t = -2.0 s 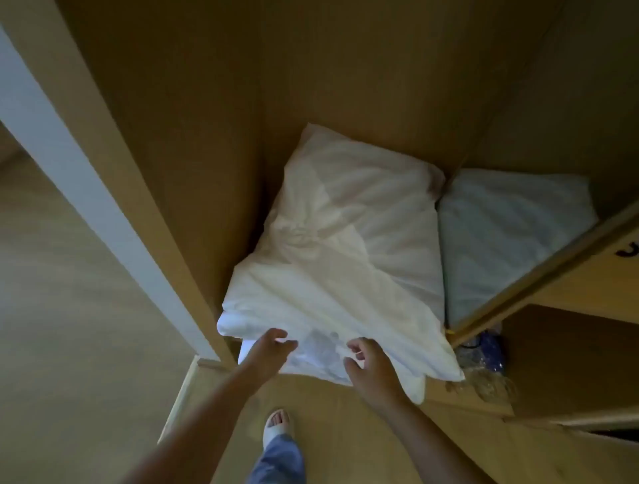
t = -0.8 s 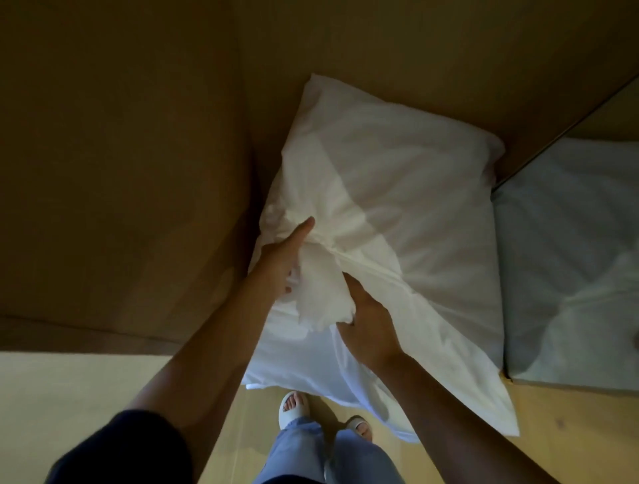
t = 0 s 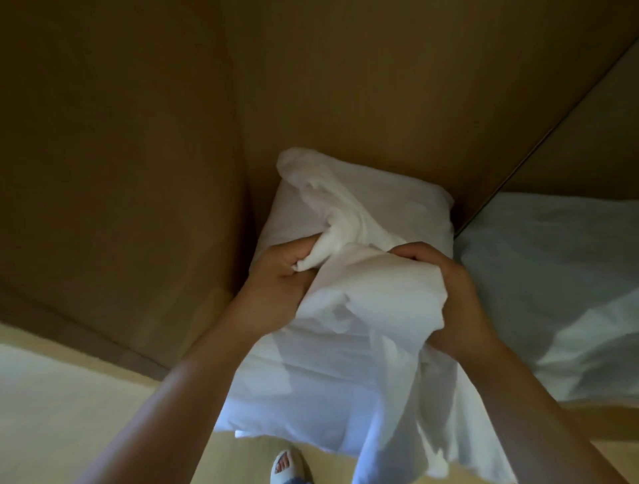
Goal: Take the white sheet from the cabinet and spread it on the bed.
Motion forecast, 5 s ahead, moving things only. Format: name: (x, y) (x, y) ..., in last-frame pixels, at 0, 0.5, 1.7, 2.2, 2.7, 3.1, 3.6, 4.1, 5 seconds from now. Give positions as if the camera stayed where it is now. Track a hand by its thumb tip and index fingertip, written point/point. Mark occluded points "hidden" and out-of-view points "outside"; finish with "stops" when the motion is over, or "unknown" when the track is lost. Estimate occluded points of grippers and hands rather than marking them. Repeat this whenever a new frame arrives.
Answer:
white sheet: (374, 294) outside hidden outside outside outside outside outside outside
left hand: (339, 267)/(358, 248) outside outside outside outside outside outside outside outside
right hand: (382, 299)/(372, 269) outside outside outside outside outside outside outside outside

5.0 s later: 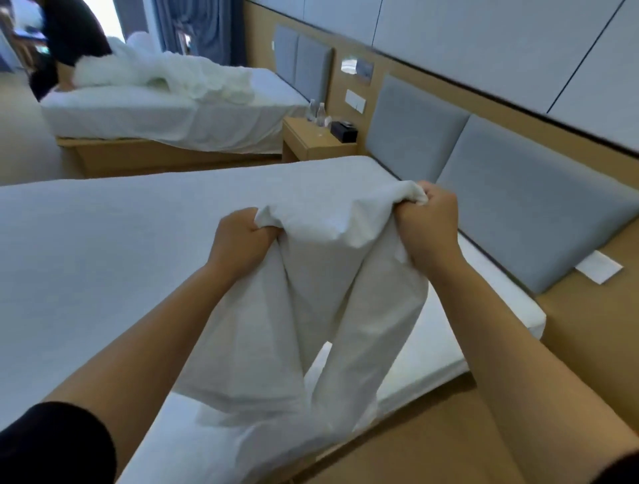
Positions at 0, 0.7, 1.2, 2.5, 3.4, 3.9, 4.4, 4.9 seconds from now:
white sheet: (319, 309) (305, 259) (305, 289) (296, 299) (285, 305) (138, 345) (108, 411) (146, 376)
left hand: (276, 219)/(270, 239) (292, 294)/(292, 291) (335, 297)/(323, 292) (289, 292)/(275, 296) (270, 316)/(259, 304) (29, 389)/(26, 364) (1, 464)/outside (190, 317)/(186, 313)
right hand: (401, 204)/(408, 213) (376, 272)/(374, 272) (359, 293)/(359, 286) (316, 284)/(313, 291) (239, 295)/(251, 275) (65, 344)/(75, 323) (45, 406)/(52, 385) (218, 314)/(221, 305)

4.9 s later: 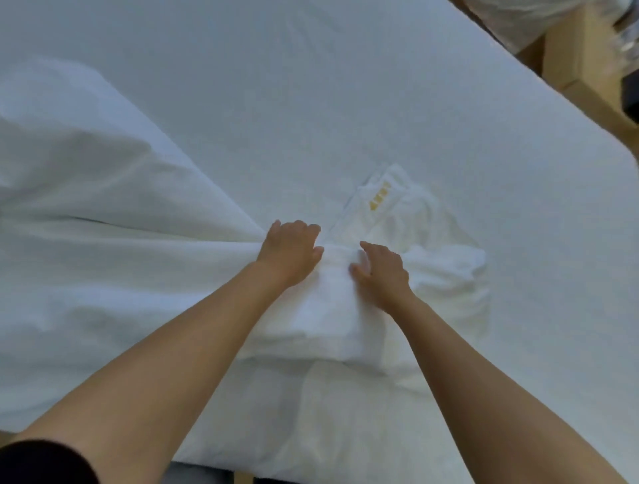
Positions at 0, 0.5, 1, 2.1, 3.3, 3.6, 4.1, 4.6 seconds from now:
white sheet: (220, 269) (310, 302) (325, 298) (363, 232) (416, 254) (394, 261) (367, 240) (345, 239)
left hand: (321, 241)/(315, 222) (350, 276)/(319, 251) (362, 256)/(354, 261) (434, 281)/(423, 244) (469, 292)/(463, 276) (429, 226)/(429, 208) (387, 180)/(373, 161) (358, 159)/(338, 135)
right hand: (354, 262)/(360, 245) (357, 279)/(360, 279) (374, 253)/(354, 214) (459, 289)/(486, 289) (475, 296)/(488, 278) (424, 247)/(441, 222) (396, 218)/(416, 190) (391, 171)/(387, 161)

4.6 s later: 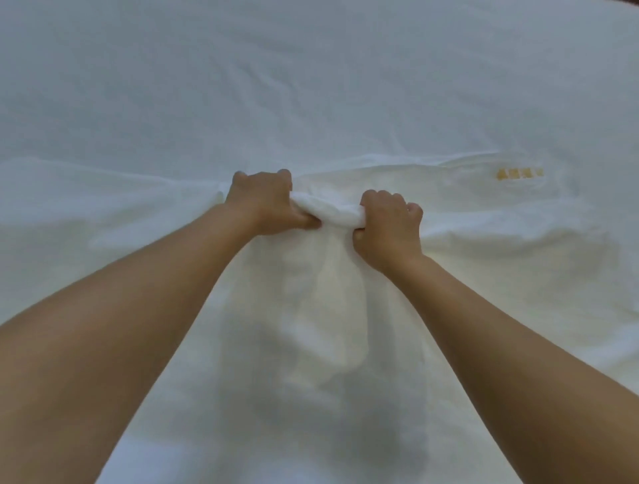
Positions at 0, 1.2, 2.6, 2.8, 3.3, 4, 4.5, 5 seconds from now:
white sheet: (310, 329) (268, 373) (183, 381) (195, 397) outside outside (242, 426) (295, 417)
left hand: (318, 215)/(290, 187) (217, 329)/(212, 311) (41, 365)/(55, 343) (77, 482)/(106, 450) outside outside/(254, 474) outside outside/(393, 384)
right hand: (370, 222)/(364, 207) (294, 329)/(275, 266) (130, 365)/(86, 292) (128, 409)/(128, 375) outside outside (352, 410)/(444, 415) outside

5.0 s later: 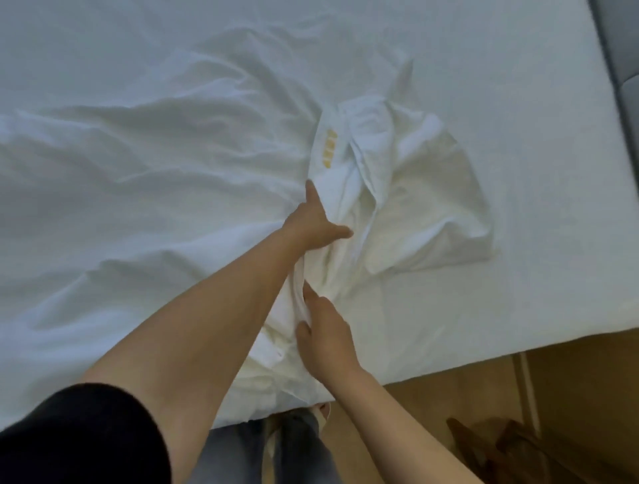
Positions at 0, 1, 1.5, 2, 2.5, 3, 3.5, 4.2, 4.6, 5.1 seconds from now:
white sheet: (250, 210) (268, 217) (298, 225) (350, 247) (381, 255) (346, 260) (348, 271) (353, 263) (358, 270) (364, 262)
left hand: (351, 229)/(308, 179) (375, 295)/(358, 250) (370, 327)/(375, 310) (438, 322)/(428, 327) (471, 320)/(479, 327) (422, 379)/(393, 317) (403, 316)/(403, 335) (383, 267)/(394, 271) (458, 346)/(423, 267) (415, 258)/(407, 271)
right hand: (298, 312)/(301, 272) (382, 361)/(378, 356) (428, 268)/(437, 264) (492, 323)/(485, 307) (457, 335)/(463, 308) (459, 329)/(462, 305) (430, 355)/(433, 327) (428, 337)/(435, 298) (472, 316)/(474, 329) (437, 283)/(459, 244)

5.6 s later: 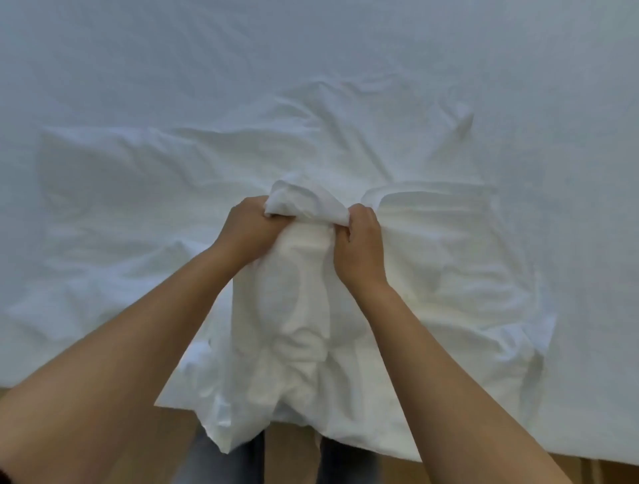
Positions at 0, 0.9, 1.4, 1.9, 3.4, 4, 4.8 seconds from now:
white sheet: (300, 250) (206, 221) (192, 242) (183, 258) (137, 221) (138, 226) (152, 227)
left hand: (291, 209)/(285, 221) (59, 209)/(45, 217) outside/(9, 199) outside/(4, 245) outside/(8, 210) (55, 233)/(61, 247) (33, 209)/(40, 208)
right hand: (348, 222)/(347, 229) (98, 249)/(144, 208) (39, 263)/(75, 236) (59, 284)/(47, 293) (35, 209)/(49, 214) (103, 203)/(110, 226) (75, 258)/(115, 231)

